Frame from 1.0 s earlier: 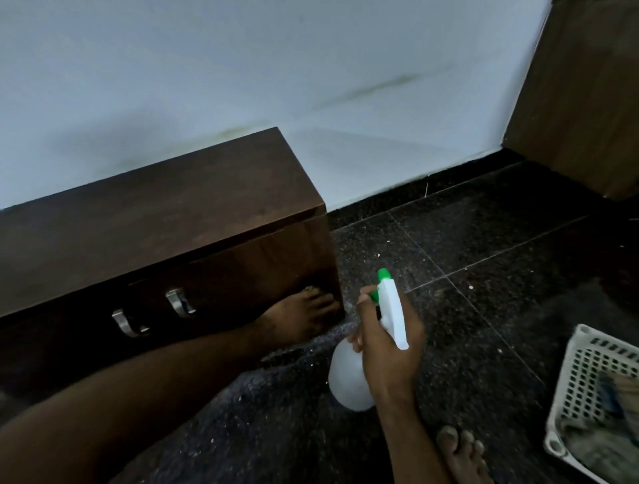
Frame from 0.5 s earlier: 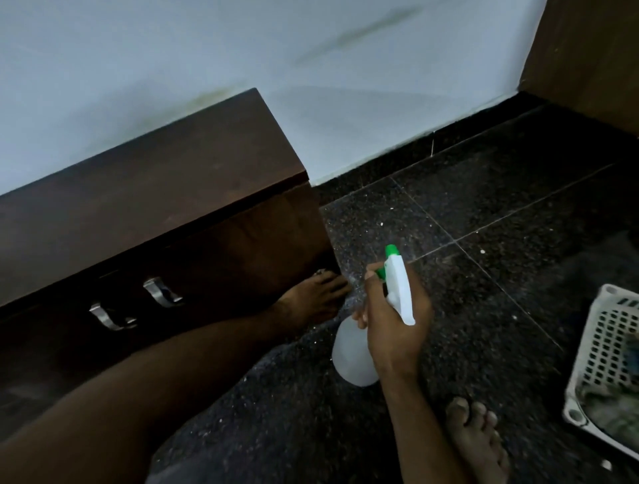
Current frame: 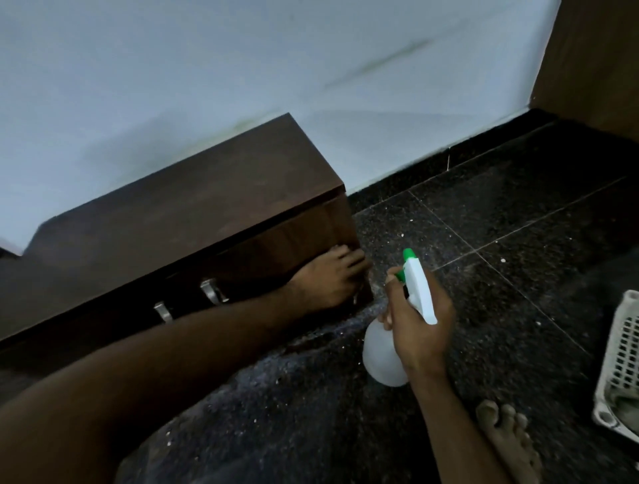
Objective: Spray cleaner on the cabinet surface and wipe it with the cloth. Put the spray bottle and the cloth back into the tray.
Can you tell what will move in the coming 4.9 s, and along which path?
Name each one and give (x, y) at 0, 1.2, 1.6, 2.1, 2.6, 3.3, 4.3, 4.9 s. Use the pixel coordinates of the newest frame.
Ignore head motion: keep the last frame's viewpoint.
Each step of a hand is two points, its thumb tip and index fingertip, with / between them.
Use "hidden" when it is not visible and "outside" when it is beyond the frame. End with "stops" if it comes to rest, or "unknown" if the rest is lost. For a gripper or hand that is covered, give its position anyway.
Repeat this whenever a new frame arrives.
white spray bottle with green nozzle: (397, 324) (396, 325) (381, 330) (303, 347) outside outside outside outside
checked cloth: hidden (341, 313) (334, 314) (228, 338) outside outside outside outside
left hand: (346, 287)/(342, 276) (350, 325)/(346, 312) (326, 311)/(332, 312) (229, 348)/(232, 334) outside outside outside outside
right hand: (392, 276)/(392, 280) (386, 282)/(389, 291) (367, 287)/(370, 299) (276, 298)/(275, 303) outside outside outside outside

